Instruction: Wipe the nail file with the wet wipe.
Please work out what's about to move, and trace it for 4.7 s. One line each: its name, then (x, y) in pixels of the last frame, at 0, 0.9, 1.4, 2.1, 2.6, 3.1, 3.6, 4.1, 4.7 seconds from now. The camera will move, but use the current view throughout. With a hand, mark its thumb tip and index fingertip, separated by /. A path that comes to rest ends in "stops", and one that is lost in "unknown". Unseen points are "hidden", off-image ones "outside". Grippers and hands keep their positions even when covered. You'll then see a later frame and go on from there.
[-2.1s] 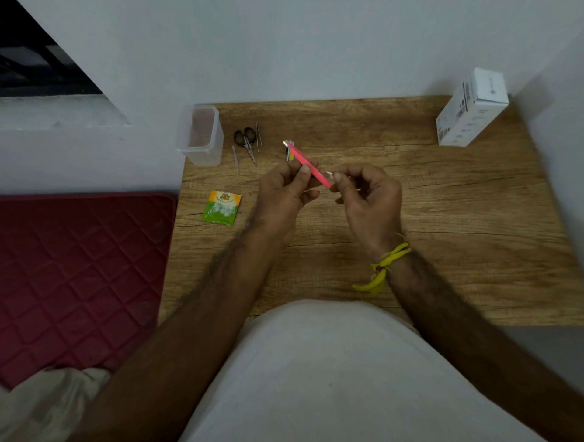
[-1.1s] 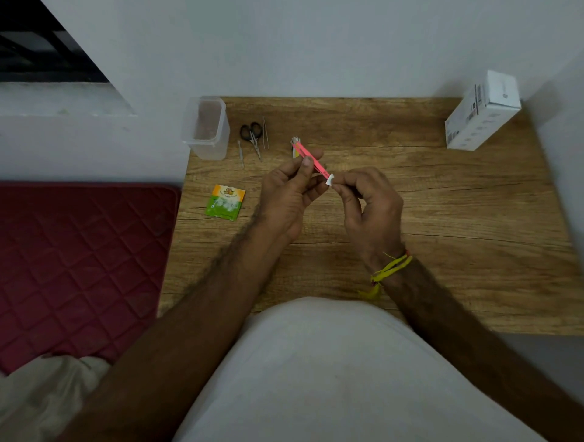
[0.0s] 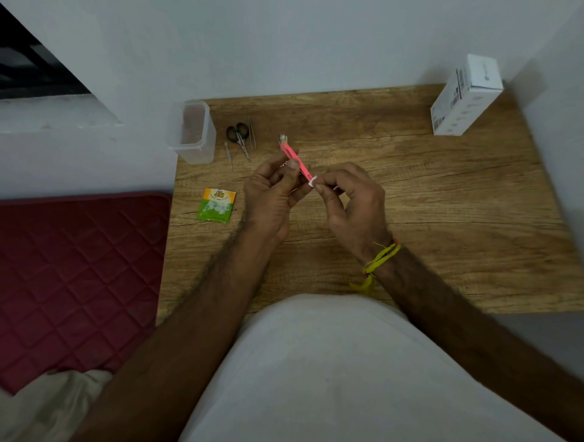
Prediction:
pink tweezers-like nail tool: (298, 163) (298, 165) (302, 164) (306, 167) (309, 170) (312, 171) stops
small white wet wipe: (313, 181) (314, 175) (314, 172) (313, 170) (314, 166) (313, 164) (311, 163) (312, 158) (313, 153)
left hand: (296, 167)/(297, 157) (297, 172)/(298, 167) (301, 172)/(303, 168) (303, 177)/(306, 170) (307, 177)/(311, 168) (310, 178)/(312, 168) (310, 180)/(315, 173) (313, 180)/(317, 173) (316, 181)/(321, 173)
right hand: (323, 185)/(319, 183) (321, 182)/(317, 180) (320, 180)/(317, 177) (321, 176)/(317, 174) (322, 176)/(317, 172) (321, 169)/(316, 167) (322, 169)/(316, 167) (323, 162)/(317, 161) (321, 158)/(318, 159)

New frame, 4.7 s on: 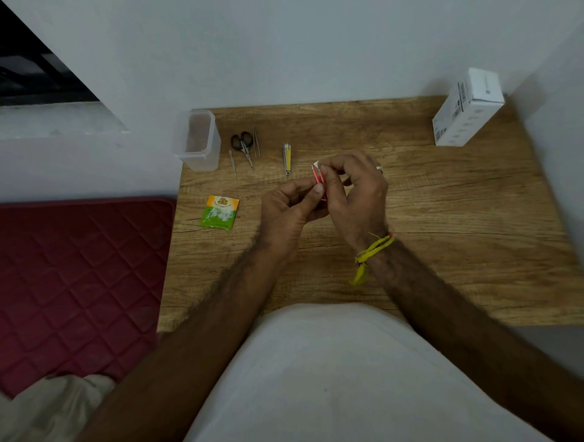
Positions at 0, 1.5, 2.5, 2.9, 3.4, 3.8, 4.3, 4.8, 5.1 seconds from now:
small white wet wipe: (317, 164) (332, 164) (330, 165) (332, 166) (327, 165) (321, 175) stops
left hand: (319, 190)/(324, 183) (308, 182)/(313, 175) (307, 186)/(314, 179) (312, 187)/(317, 181) (311, 184)/(315, 183) (311, 186)/(316, 187) (312, 188)/(315, 187) (317, 193)/(315, 186) (317, 191)/(315, 183)
right hand: (325, 169)/(322, 169) (334, 164)/(330, 165) (337, 166)/(332, 168) (336, 168)/(329, 170) (332, 169)/(324, 171) (328, 174)/(320, 177) stops

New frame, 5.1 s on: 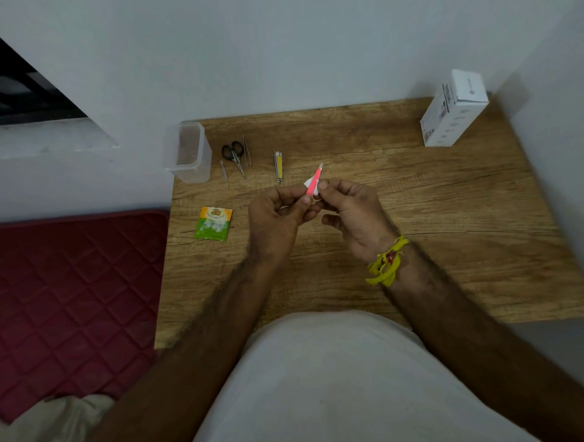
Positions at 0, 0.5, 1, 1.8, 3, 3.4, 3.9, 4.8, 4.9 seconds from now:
pink tweezers-like nail tool: (313, 184) (310, 184) (310, 187) (317, 190) (316, 187) (318, 190) (320, 195) stops
small white wet wipe: (311, 186) (308, 189) (309, 194) (315, 195) (311, 192) (315, 187) (322, 182) (324, 174) (327, 174)
left hand: (308, 198)/(306, 191) (308, 200)/(305, 194) (305, 203)/(294, 188) (306, 209)/(304, 187) (313, 205)/(306, 191) (315, 208)/(306, 193) (315, 213)/(312, 203) (319, 208)/(322, 204) (317, 205)/(322, 203)
right hand: (318, 183)/(312, 188) (316, 187)/(311, 195) (319, 189)/(311, 194) (321, 194)/(318, 197) (319, 190)/(321, 192) (322, 184)/(324, 187) (326, 179)/(330, 182) (327, 179)/(328, 184) (332, 175)/(334, 179)

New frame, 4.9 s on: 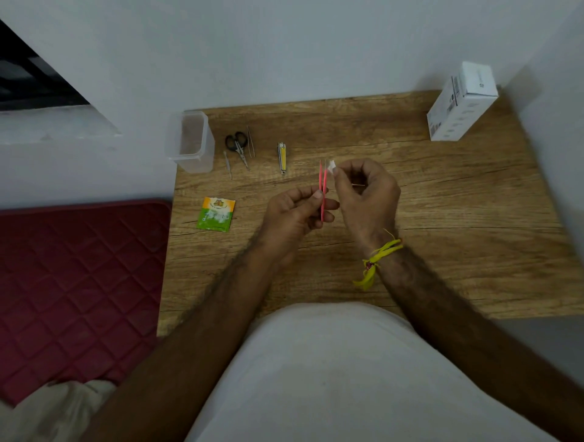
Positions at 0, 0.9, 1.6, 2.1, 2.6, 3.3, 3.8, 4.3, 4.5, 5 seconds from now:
pink tweezers-like nail tool: (323, 191) (322, 194) (321, 194) (322, 190) (320, 188) (316, 193) (307, 189) (304, 180) (295, 185) (298, 184)
small white wet wipe: (331, 167) (322, 171) (327, 175) (326, 165) (323, 183) (321, 195) (316, 199) (317, 187) (316, 197) (314, 186)
left hand: (321, 197)/(325, 195) (319, 197)/(327, 196) (316, 198)/(325, 194) (315, 195)/(320, 190) (316, 194)/(322, 188) (317, 187)/(316, 170) (303, 184)/(304, 182) (296, 177)/(296, 181) (289, 179)/(290, 183) (292, 178)/(288, 184)
right hand: (336, 168)/(338, 172) (328, 180)/(328, 180) (327, 174)/(325, 179) (327, 172)/(325, 177) (325, 179)/(317, 187) (321, 183)/(317, 192) (322, 194)/(319, 199) (326, 190)/(324, 192) (328, 193)/(327, 195) (329, 187)/(322, 186)

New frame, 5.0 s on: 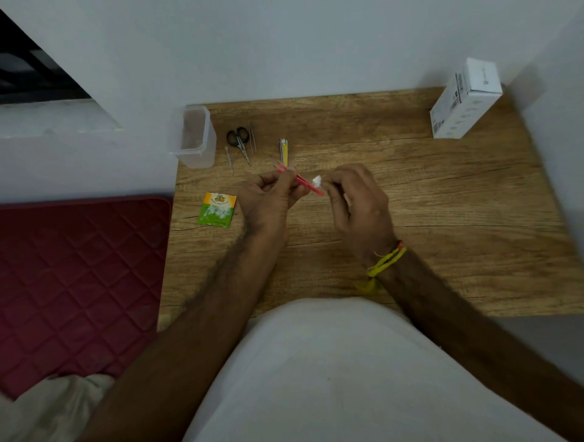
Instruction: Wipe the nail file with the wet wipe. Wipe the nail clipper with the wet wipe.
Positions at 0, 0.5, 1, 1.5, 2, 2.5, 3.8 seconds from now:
pink tweezers-like nail tool: (300, 180) (294, 185) (290, 212) (237, 176) (194, 127) (206, 141) (199, 148)
small white wet wipe: (317, 181) (315, 194) (312, 200) (278, 179) (259, 150) (265, 157) (319, 156)
left hand: (294, 173)/(290, 180) (288, 179)/(284, 185) (297, 223)/(288, 214) (236, 184)/(229, 177) (187, 129)/(169, 119) (185, 132)/(173, 120) (293, 145)/(284, 150)
right hand: (331, 183)/(325, 181) (326, 195)/(324, 198) (319, 197)/(316, 201) (284, 172)/(282, 180) (268, 145)/(264, 149) (274, 152)/(272, 159) (325, 159)/(323, 154)

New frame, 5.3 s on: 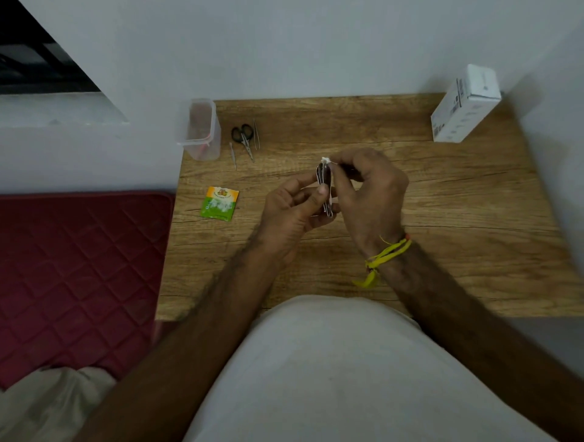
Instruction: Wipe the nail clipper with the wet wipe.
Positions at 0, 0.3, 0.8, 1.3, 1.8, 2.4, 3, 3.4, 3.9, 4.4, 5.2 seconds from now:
small white wet wipe: (326, 160) (323, 162) (325, 168) (322, 172) (325, 172) (330, 174) (325, 175) (324, 176) (323, 181) (327, 179) (335, 169)
steel and yellow nail clipper: (325, 189) (326, 192) (323, 187) (324, 195) (327, 198) (299, 192) (302, 199) (303, 203) (304, 204) (308, 206) (325, 192)
left hand: (325, 190)/(326, 178) (324, 193)/(327, 183) (324, 189)/(330, 177) (324, 193)/(328, 183) (328, 194)/(332, 187) (316, 178)/(317, 177) (318, 180)/(325, 178) (319, 181)/(328, 183) (321, 183)/(326, 189) (325, 181)/(329, 187) (323, 196)/(330, 186)
right hand: (338, 162)/(335, 156) (336, 170)/(330, 162) (334, 173)/(330, 168) (328, 179)/(327, 177) (335, 178)/(333, 174) (337, 174)/(331, 176) (331, 177)/(323, 178) (328, 181)/(327, 177) (325, 184)/(321, 181) (328, 180)/(325, 176) (340, 169)/(340, 169)

